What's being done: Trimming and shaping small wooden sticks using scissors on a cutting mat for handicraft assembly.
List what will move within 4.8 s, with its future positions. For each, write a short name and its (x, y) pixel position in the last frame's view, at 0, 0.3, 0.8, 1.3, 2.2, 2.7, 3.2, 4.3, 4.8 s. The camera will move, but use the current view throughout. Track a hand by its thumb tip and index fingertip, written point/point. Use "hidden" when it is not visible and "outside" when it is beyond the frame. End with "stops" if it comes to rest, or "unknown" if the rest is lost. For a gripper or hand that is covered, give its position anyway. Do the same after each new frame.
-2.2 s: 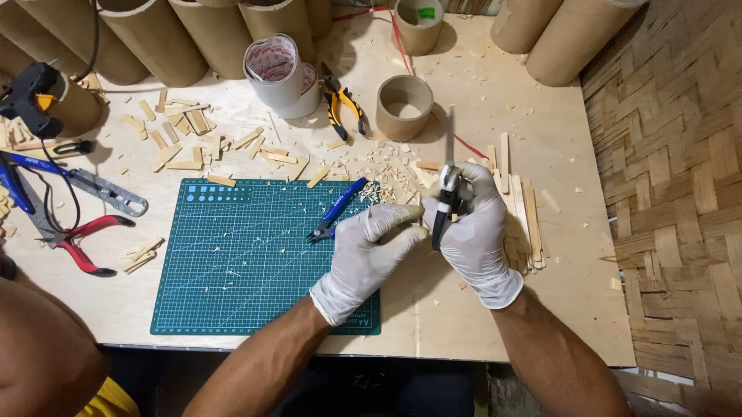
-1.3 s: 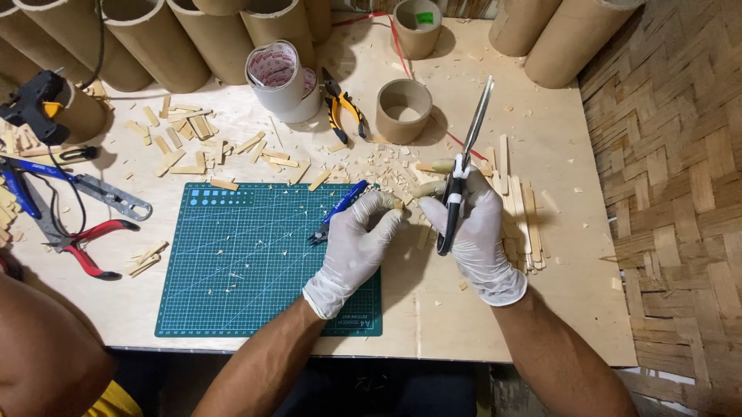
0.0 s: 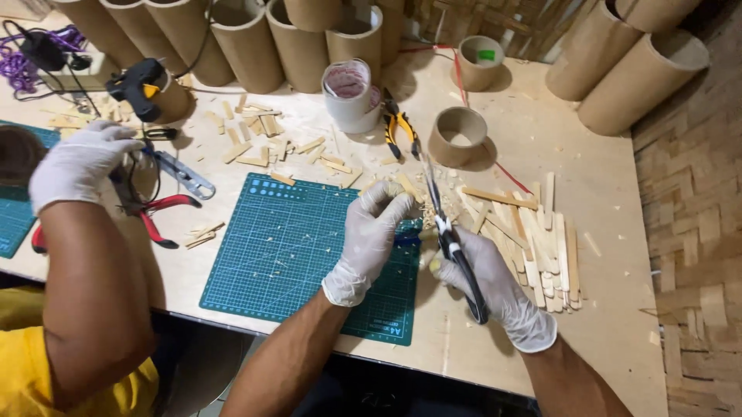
black and white scissors: (445, 229) (433, 231) (433, 239) (434, 236) (434, 234) (432, 235) (429, 227) (440, 236) (441, 236)
short wooden stick piece: (408, 186) (408, 186) (409, 190) (412, 192) (409, 197) (410, 198) (411, 192) (417, 195) (418, 199)
left hand: (413, 197)/(411, 201) (415, 199)/(411, 206) (418, 200)/(414, 207) (420, 202)/(417, 210) (420, 205)/(420, 216) (416, 205)/(416, 214) (421, 202)/(420, 207) (425, 205)/(421, 214) (431, 213)/(425, 219)
right hand: (419, 268)/(429, 260) (409, 273)/(425, 270) (410, 271)/(425, 270) (408, 267)/(423, 264) (412, 264)/(419, 253) (415, 263)/(419, 255) (403, 261)/(418, 243) (430, 280)/(426, 261) (431, 278)/(425, 258)

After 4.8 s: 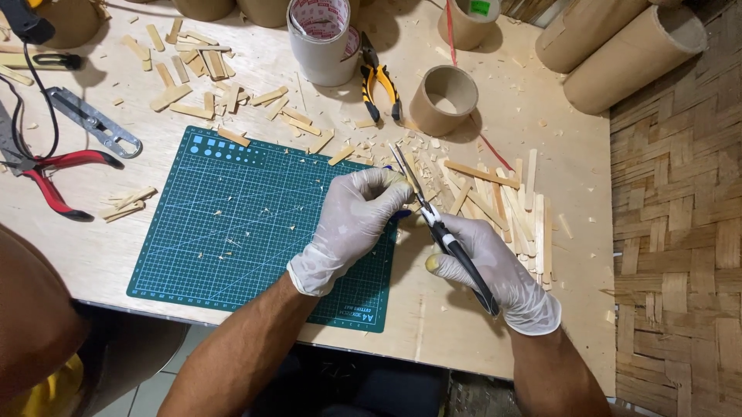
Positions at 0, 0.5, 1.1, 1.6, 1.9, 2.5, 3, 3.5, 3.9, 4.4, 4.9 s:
black and white scissors: (431, 217) (429, 216) (427, 214) (436, 219) (477, 155) (457, 150) (478, 167) (509, 179) (549, 164) (519, 162) (509, 164)
short wooden stick piece: (406, 171) (405, 170) (404, 170) (383, 146) (395, 149) (417, 163) (276, 178) (136, 193) stops
left hand: (425, 190)/(416, 197) (421, 186)/(414, 193) (421, 187)/(414, 192) (391, 160)/(389, 165) (405, 170)/(399, 169) (420, 183)/(412, 172) (273, 177)/(279, 158) (90, 185)/(87, 158) (283, 141)/(281, 120) (300, 103)/(289, 104) (323, 145)/(324, 145)
right hand: (419, 264)/(410, 239) (414, 254)/(414, 243) (414, 244)/(418, 239) (417, 267)/(406, 240) (427, 196)/(448, 154) (411, 189)/(437, 154) (445, 215)/(458, 170) (476, 221)/(486, 186) (509, 195)/(522, 177) (488, 193)/(506, 167) (474, 199)/(495, 167)

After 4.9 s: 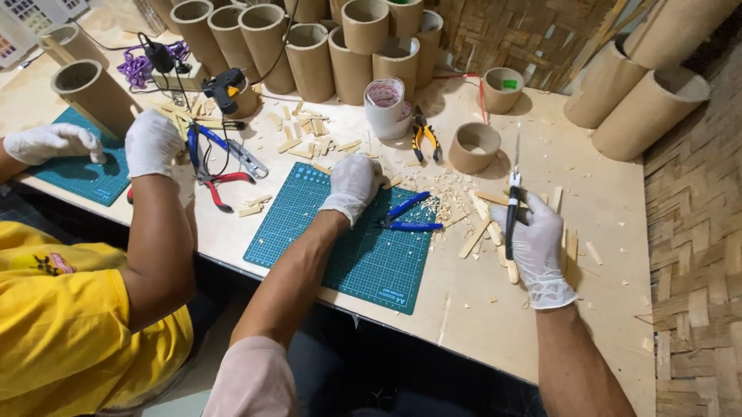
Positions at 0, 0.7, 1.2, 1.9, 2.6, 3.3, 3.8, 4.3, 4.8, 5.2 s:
black and white scissors: (515, 183) (502, 173) (505, 173) (472, 194) (435, 206) stops
short wooden stick piece: hidden (455, 198) (447, 185) (431, 175) (417, 166) (420, 165) (422, 168) stops
left hand: (380, 176)/(381, 177) (447, 193)/(452, 189) (454, 196)/(452, 182) (436, 176)/(435, 181) (422, 171)/(419, 176) (425, 174)/(421, 180) (428, 176)/(420, 184) (431, 171)/(431, 176) (428, 171)/(427, 180) (432, 175)/(431, 185)
right hand: (487, 209)/(506, 187) (464, 201)/(493, 166) (461, 194)/(484, 173) (452, 221)/(457, 209) (423, 237)/(426, 222) (424, 232)/(424, 217) (424, 231)/(425, 217) (425, 230)/(427, 222) (424, 235)/(425, 228) (426, 240)/(428, 232)

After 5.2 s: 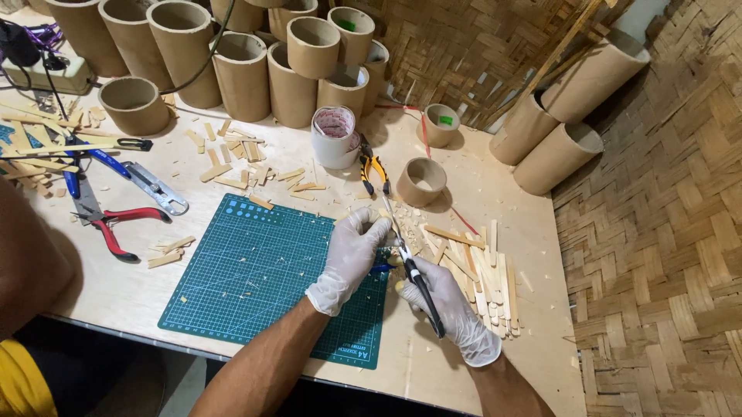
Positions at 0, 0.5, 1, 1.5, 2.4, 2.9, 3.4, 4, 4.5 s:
black and white scissors: (405, 253) (405, 252) (404, 252) (404, 250) (405, 250) (404, 252) (404, 249) (419, 258) (406, 265)
short wooden stick piece: (385, 213) (385, 214) (385, 215) (383, 214) (384, 216) (383, 216) (386, 213) (362, 201) (369, 199)
left hand: (398, 219)/(396, 228) (399, 220)/(397, 229) (397, 224)/(395, 233) (395, 222)/(393, 233) (394, 227)/(392, 236) (390, 228)/(390, 236) (391, 221)/(394, 226) (364, 202)/(355, 206) (371, 197)/(364, 197)
right hand: (395, 289)/(394, 279) (395, 284)/(396, 276) (395, 281)/(394, 275) (392, 280)/(390, 270) (392, 280)/(394, 271) (387, 281)/(392, 273) (390, 281)/(395, 260) (411, 284)/(409, 284) (403, 294)/(393, 292)

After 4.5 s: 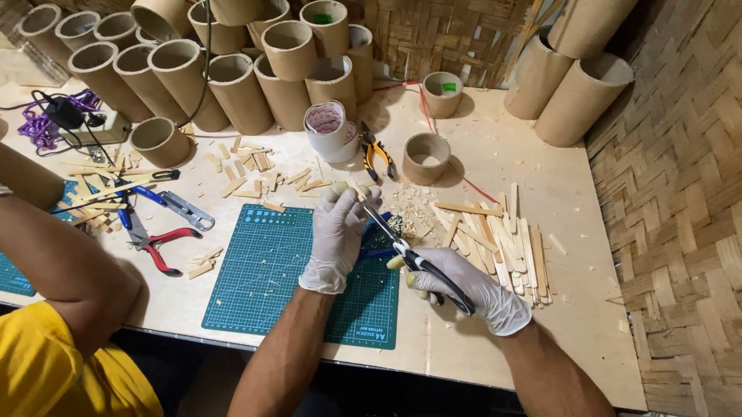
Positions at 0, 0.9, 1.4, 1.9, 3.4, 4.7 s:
black and white scissors: (402, 248) (409, 239) (411, 233) (411, 233) (407, 237) (438, 208)
short wooden stick piece: (356, 189) (384, 195) (382, 194) (386, 195) (379, 196) (399, 211)
left hand: (356, 187)/(352, 188) (391, 205)/(391, 200) (395, 210)/(395, 200) (398, 208)/(398, 204) (388, 209)/(392, 195) (399, 214)/(391, 203)
right hand: (400, 277)/(395, 276) (404, 261)/(410, 265) (401, 265)/(410, 260) (401, 261)/(409, 258) (398, 269)/(404, 266) (401, 216)/(429, 185)

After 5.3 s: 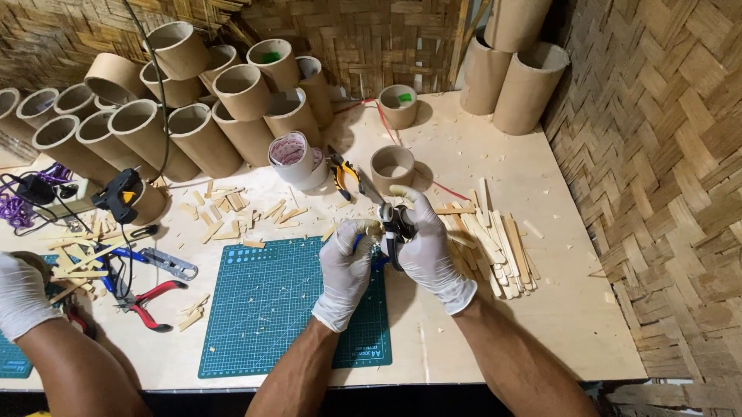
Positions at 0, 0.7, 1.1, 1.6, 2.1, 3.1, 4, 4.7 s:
black and white scissors: (387, 215) (395, 210) (402, 199) (409, 192) (400, 203) (380, 247) (381, 249) (374, 249)
short wooden stick piece: (374, 229) (373, 226) (385, 226) (367, 218) (367, 223) (341, 213) (348, 216) (340, 219)
left hand: (381, 230)/(378, 231) (370, 229)/(362, 218) (389, 238)/(384, 229) (368, 222)/(367, 214) (367, 225)/(363, 212) (353, 219)/(352, 228) stops
right hand: (384, 240)/(389, 186) (381, 233)/(398, 176) (394, 218)/(409, 185) (389, 232)/(399, 210) (380, 233)/(392, 200) (376, 282)/(374, 264) (369, 275)/(370, 253) (360, 275)/(367, 262)

